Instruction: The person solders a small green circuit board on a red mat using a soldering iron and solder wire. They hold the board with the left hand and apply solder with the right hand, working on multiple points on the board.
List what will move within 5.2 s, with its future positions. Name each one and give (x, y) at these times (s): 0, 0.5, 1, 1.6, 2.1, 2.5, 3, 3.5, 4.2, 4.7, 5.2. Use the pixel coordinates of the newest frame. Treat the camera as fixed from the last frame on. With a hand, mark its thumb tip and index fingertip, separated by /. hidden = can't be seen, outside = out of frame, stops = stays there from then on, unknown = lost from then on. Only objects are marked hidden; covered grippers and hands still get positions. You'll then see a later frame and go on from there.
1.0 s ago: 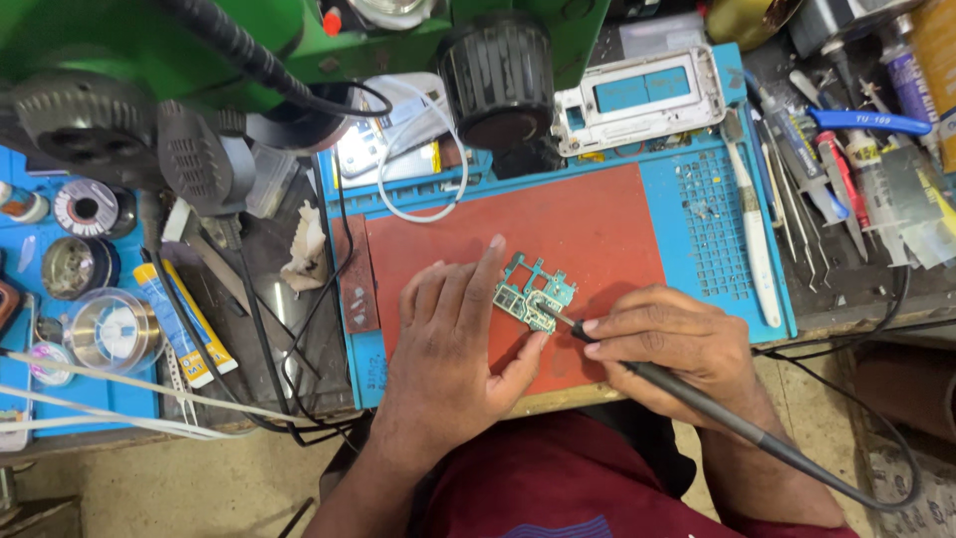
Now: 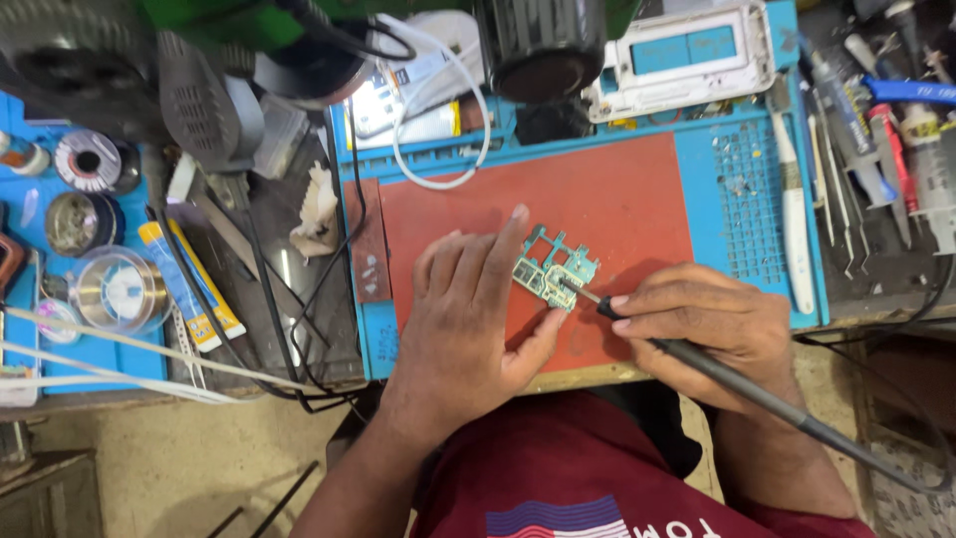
black soldering iron: (705, 363) (700, 371) (704, 366) (707, 366) (704, 361) (705, 364) (706, 360) (707, 363) (703, 369) (705, 371) (728, 359)
right hand: (629, 335)/(629, 317) (619, 333)/(622, 318) (621, 332)/(625, 315) (621, 328)/(628, 308) (620, 326)/(630, 305) (619, 328)/(629, 305) (620, 324)/(630, 301) (621, 328)/(631, 308) (620, 332)/(627, 315) (621, 329)/(628, 312) (643, 325)/(653, 301)

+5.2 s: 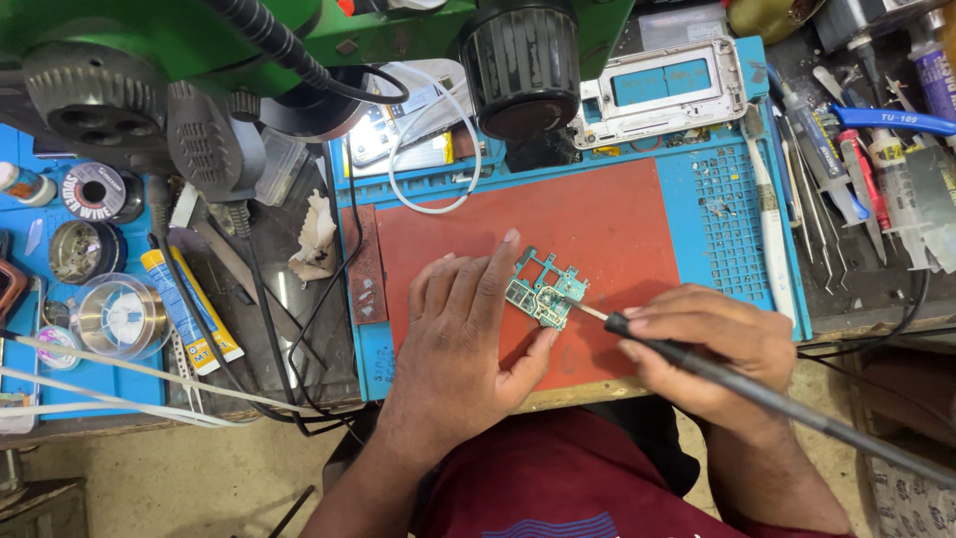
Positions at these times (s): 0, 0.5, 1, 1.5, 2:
black soldering iron: (714, 374) (778, 305) (767, 314) (738, 362) (694, 387)
right hand: (632, 342)/(641, 319) (750, 281)/(721, 285) (722, 297)/(713, 287) (662, 342)/(675, 319) (625, 355)/(625, 341)

